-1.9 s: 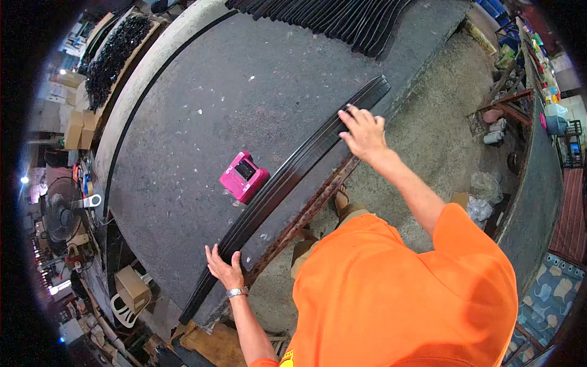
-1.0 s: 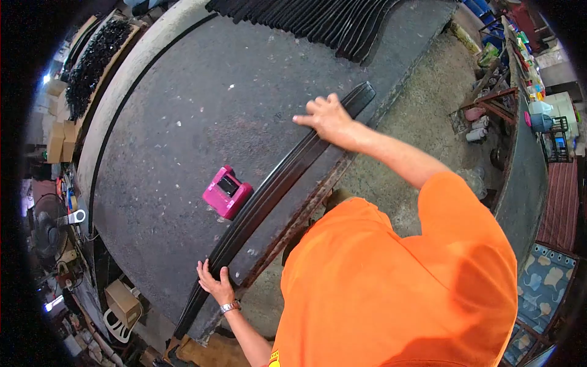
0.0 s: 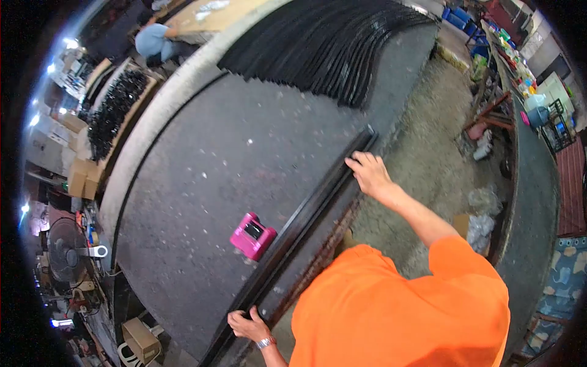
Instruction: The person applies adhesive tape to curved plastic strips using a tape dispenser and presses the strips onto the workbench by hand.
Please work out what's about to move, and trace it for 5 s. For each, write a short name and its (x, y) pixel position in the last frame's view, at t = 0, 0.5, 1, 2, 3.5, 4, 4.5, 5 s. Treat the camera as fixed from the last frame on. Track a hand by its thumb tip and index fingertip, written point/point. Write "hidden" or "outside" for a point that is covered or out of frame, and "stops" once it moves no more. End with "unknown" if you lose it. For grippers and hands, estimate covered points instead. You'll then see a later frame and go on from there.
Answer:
long black flexible strip: (295, 240) (299, 244) (229, 187) (232, 114) (247, 275) (257, 270) (226, 279) (227, 269)
left hand: (253, 307)/(241, 313) (236, 336)/(228, 336) unknown
right hand: (357, 174)/(349, 160) (365, 169)/(360, 167) (315, 160)/(316, 155) (250, 218)/(245, 215) (348, 168)/(341, 163) (259, 265)/(249, 264) (233, 274)/(229, 274) (237, 260)/(233, 260)

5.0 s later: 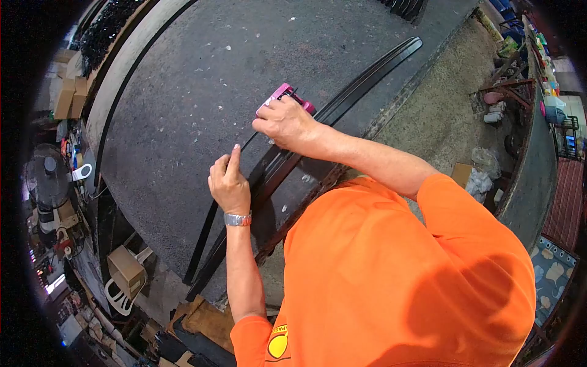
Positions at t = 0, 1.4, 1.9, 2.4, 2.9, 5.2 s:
long black flexible strip: (231, 165) (299, 85) (353, 57) (390, 54) (425, 58) (387, 33)
left hand: (233, 166)/(236, 147) (279, 109)/(277, 101) (282, 106)/(276, 103) (288, 101)/(280, 99) (296, 91)/(286, 92) (155, 191)/(149, 190)
right hand: (270, 129)/(265, 128) (378, 46)/(373, 44) (439, 33)/(439, 31) (486, 47)/(487, 45) (525, 72)/(526, 70) (534, 47)/(538, 44)

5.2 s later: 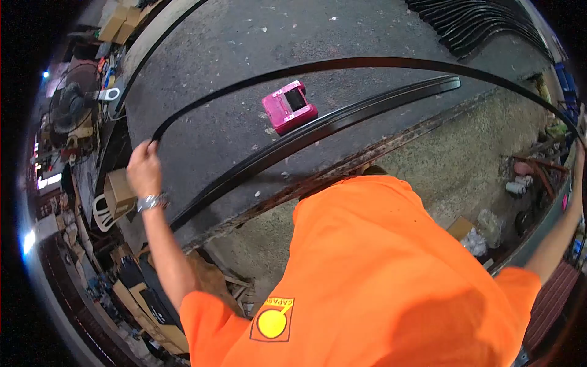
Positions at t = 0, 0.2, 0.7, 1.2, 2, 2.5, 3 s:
long black flexible strip: (385, 62) (253, 88) (162, 181) (187, 166) (278, 109) (327, 102) (300, 96)
left hand: (152, 143)/(148, 140) (100, 222)/(97, 219) (105, 289)/(105, 293) (113, 283)/(112, 289) (154, 216)/(151, 217) (178, 174)/(175, 175) (136, 192)/(133, 194)

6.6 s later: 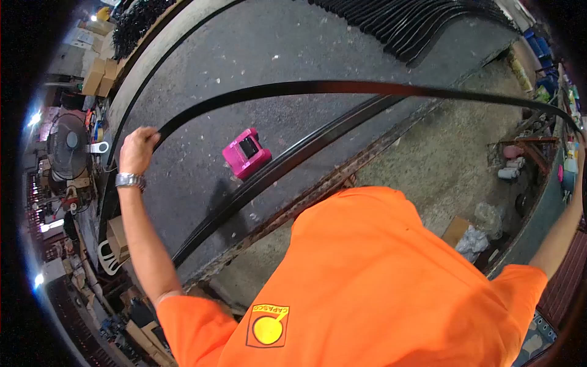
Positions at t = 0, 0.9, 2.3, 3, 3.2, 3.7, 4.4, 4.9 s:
long black flexible strip: (339, 87) (171, 166) (243, 116) (243, 116) (243, 116) (243, 116) (245, 132) (239, 122)
left hand: (151, 143)/(148, 138) (111, 226)/(109, 225) (160, 254)/(159, 253) (182, 234)/(168, 241) (182, 235)/(169, 240) (181, 235)/(168, 241) (158, 232)/(149, 221) (135, 204)/(133, 200)
right hand: (575, 121)/(576, 118) (442, 44)/(444, 38) (305, 109)/(309, 96) (310, 109)/(313, 95) (302, 114)/(304, 100) (297, 120)/(300, 102) (307, 74)/(292, 63) (281, 42)/(268, 36)

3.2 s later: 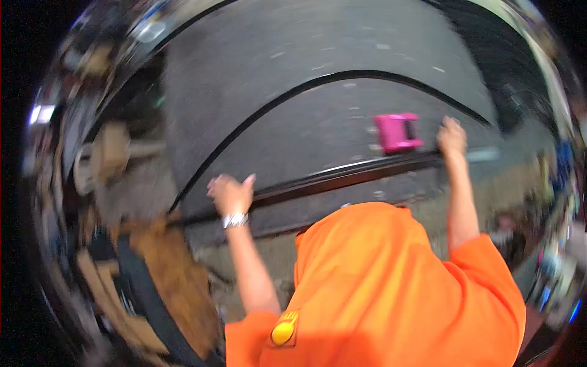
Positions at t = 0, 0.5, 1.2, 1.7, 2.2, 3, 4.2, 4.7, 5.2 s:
long black flexible strip: (321, 81) (321, 81) (335, 100) (333, 88) (315, 4) outside outside outside outside
left hand: (251, 178)/(220, 177) (248, 177)/(216, 176) (214, 160)/(206, 139) (195, 107)/(194, 100) (202, 26)/(203, 20) (243, 17)/(240, 7) (261, 24)/(248, 15) (184, 36)/(181, 23) (208, 46)/(196, 42)
right hand: (444, 128)/(447, 118) (445, 132)/(453, 121) (469, 107)/(466, 92) (460, 68)/(454, 55) (419, 7)/outside (399, 4)/(406, 1) (403, 26)/(412, 21) (394, 33)/(402, 26) (391, 30)/(401, 24)

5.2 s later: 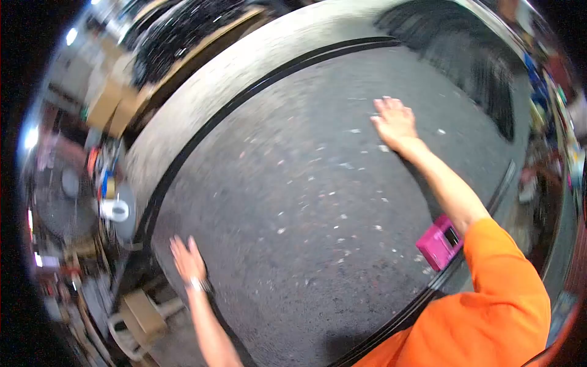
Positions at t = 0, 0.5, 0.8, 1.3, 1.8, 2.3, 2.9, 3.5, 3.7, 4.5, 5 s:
left hand: (191, 242)/(174, 238) (306, 338)/(274, 337) (309, 338)/(277, 336) (305, 339)/(274, 338) (309, 346)/(278, 342) (237, 307)/(211, 303) (164, 226)/(150, 231) (228, 291)/(203, 286) (270, 315)/(240, 309) (414, 316)/(392, 310) (408, 316)/(390, 309)
right hand: (377, 119)/(380, 101) (401, 150)/(402, 129) (444, 191)/(445, 172) (459, 215)/(460, 197) (465, 222)/(465, 203) (463, 220)/(463, 201) (468, 217)/(465, 197) (463, 223)/(465, 204) (464, 223)/(464, 205) (491, 209)/(490, 189) (506, 167)/(510, 153)

